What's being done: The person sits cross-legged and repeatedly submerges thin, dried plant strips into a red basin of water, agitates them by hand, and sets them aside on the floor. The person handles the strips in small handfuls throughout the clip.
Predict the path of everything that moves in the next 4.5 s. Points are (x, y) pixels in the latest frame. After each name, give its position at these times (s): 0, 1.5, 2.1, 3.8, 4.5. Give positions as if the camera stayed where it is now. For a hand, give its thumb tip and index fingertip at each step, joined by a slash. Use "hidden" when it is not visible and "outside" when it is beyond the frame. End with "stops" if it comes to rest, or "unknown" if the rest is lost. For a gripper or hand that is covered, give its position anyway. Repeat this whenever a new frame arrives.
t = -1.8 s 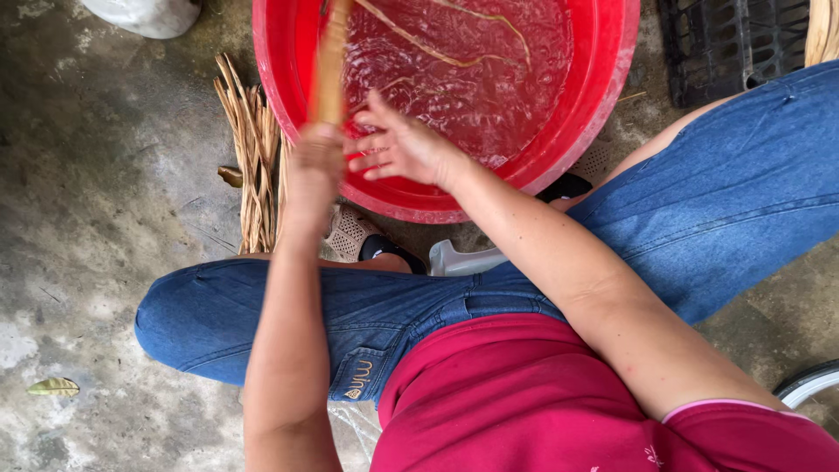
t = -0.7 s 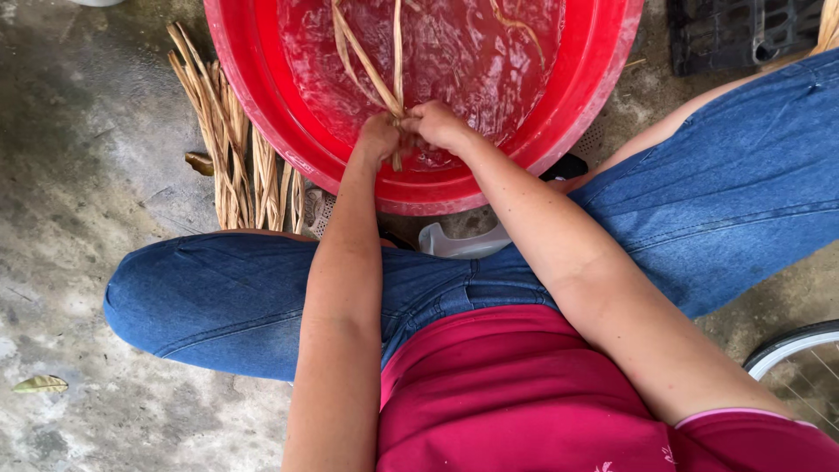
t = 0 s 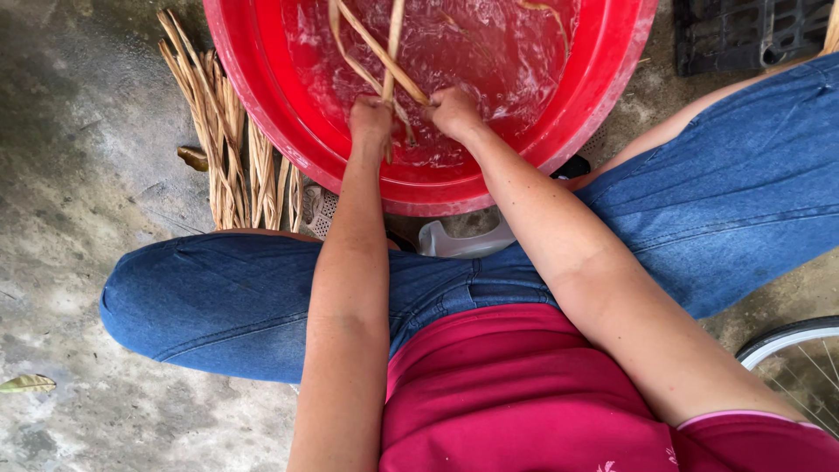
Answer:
handful of dried plant strips: (380, 50) outside outside hidden hidden
left hand: (391, 102)/(387, 103) (339, 47)/(353, 46) (387, 69)/(393, 77) (281, 22)/(290, 9) outside
right hand: (412, 117)/(413, 116) (388, 114)/(393, 128) (412, 126)/(406, 131) unknown

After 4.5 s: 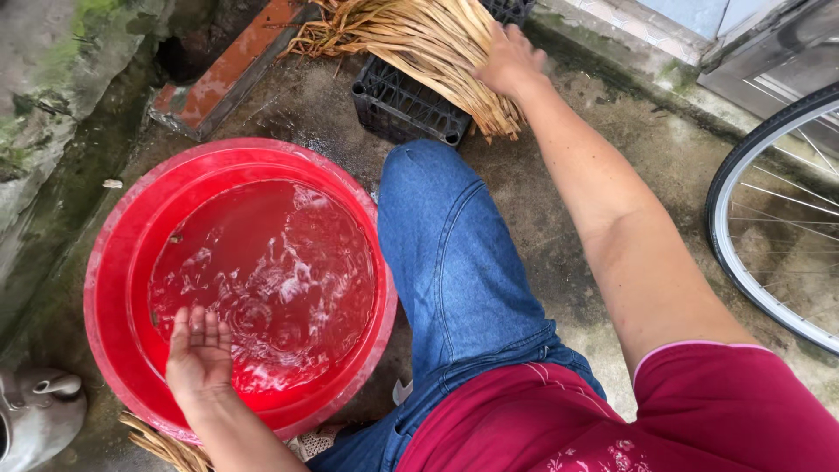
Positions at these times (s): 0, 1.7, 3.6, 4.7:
handful of dried plant strips: hidden outside (281, 279) (273, 254)
left hand: (177, 327)/(184, 309) outside (193, 334)/(180, 338) (332, 315)/(330, 308)
right hand: (470, 76)/(492, 21) (369, 174)/(340, 157) (297, 270)/(289, 235) (335, 293)/(340, 292)

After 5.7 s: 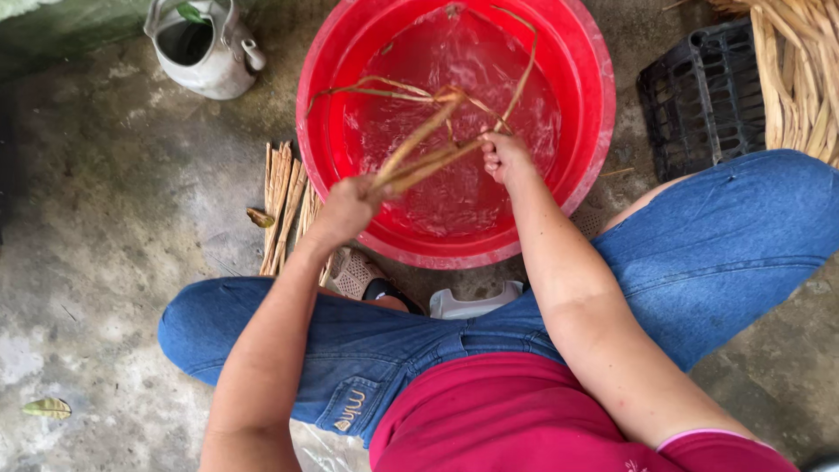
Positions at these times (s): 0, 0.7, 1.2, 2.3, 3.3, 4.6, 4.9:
handful of dried plant strips: (439, 131) (415, 147) (367, 139) (341, 132) (458, 138) (402, 184) (353, 101)
left hand: (391, 190)/(395, 193) (347, 169)/(351, 181) (268, 152)/(279, 167) (258, 148)/(271, 164) (430, 224)/(425, 223) (303, 201)/(313, 221) (278, 164)/(296, 179)
right hand: (484, 128)/(479, 129) (519, 121)/(513, 118) (478, 129)/(470, 122) (499, 119)/(487, 142) (463, 148)/(460, 149) (531, 137)/(520, 133) (456, 123)/(454, 130)

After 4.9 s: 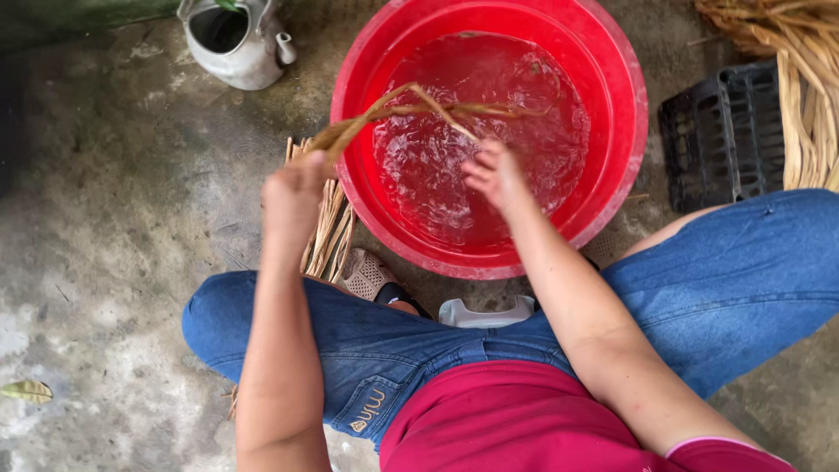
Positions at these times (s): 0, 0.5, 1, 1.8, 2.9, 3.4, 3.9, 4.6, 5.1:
handful of dried plant strips: (400, 105) (475, 164) (344, 120) (488, 191) (477, 181) (435, 178) (464, 180) (476, 183) (438, 155)
left hand: (321, 159)/(335, 175) (439, 224)/(436, 240) (242, 163)/(263, 181) (427, 232)/(425, 245) (410, 174)/(398, 165) (435, 151)/(446, 157) (467, 185)/(467, 212) (473, 198)/(472, 223) (446, 182)/(455, 181)
right hand: (489, 136)/(483, 141) (482, 154)/(472, 154) (545, 133)/(534, 148) (506, 156)/(508, 151) (471, 200)/(470, 202) (427, 191)/(428, 190) (474, 148)/(469, 165) (472, 146)/(467, 161) (485, 135)/(470, 150)

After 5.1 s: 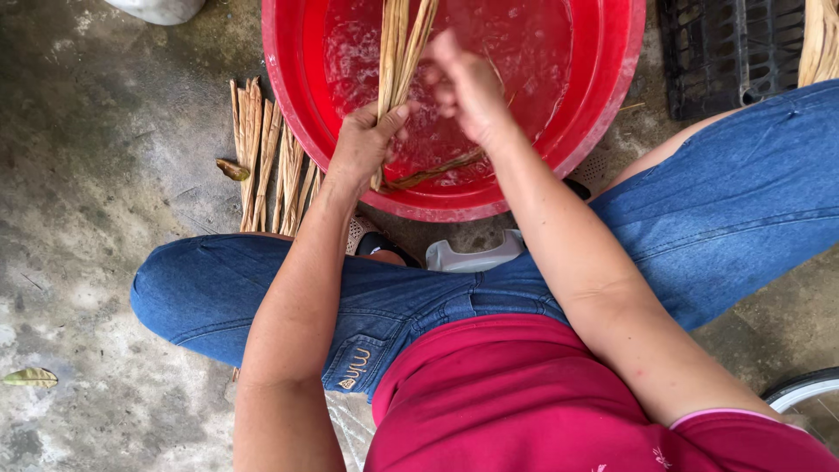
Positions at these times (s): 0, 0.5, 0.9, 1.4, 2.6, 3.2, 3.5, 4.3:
handful of dried plant strips: (393, 79) (391, 80) (385, 82) (423, 104) (455, 117) (312, 60) (481, 2) (453, 16)
left hand: (407, 111)/(418, 108) (396, 101)/(403, 112) (389, 100)/(404, 117) (404, 123)/(416, 134) (431, 150)/(421, 175) (316, 36)/outside (373, 69)/(372, 52) (439, 108)/(434, 126)
right hand: (447, 45)/(433, 68) (427, 66)/(422, 77) (461, 33)/(437, 56) (509, 13)/(487, 30) (495, 42)/(489, 46) (456, 9)/outside (503, 86)/(510, 69) (431, 160)/(431, 158)

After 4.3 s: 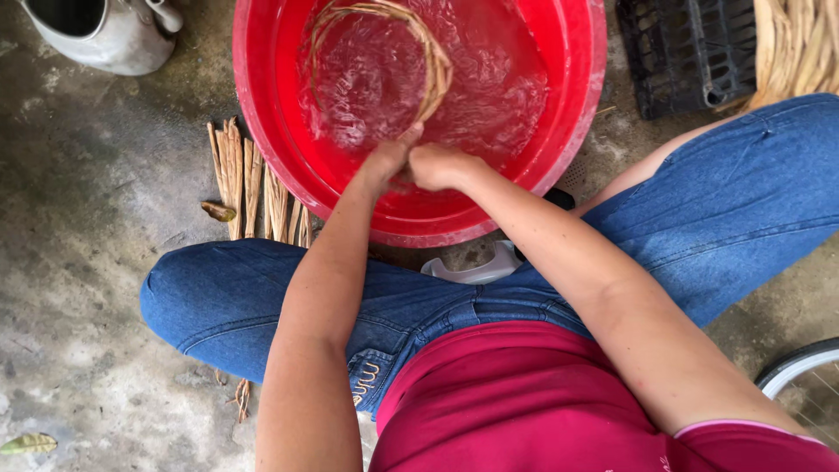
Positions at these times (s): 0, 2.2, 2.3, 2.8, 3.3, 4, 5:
handful of dried plant strips: hidden hidden hidden (265, 220) (235, 218) (214, 137) (341, 30)
left hand: (418, 125)/(414, 142) (125, 225)/(136, 213) (164, 250)/(169, 228) (264, 236)/(250, 231) (239, 242)/(238, 240) (217, 167)/(191, 155) (405, 186)/(396, 164)

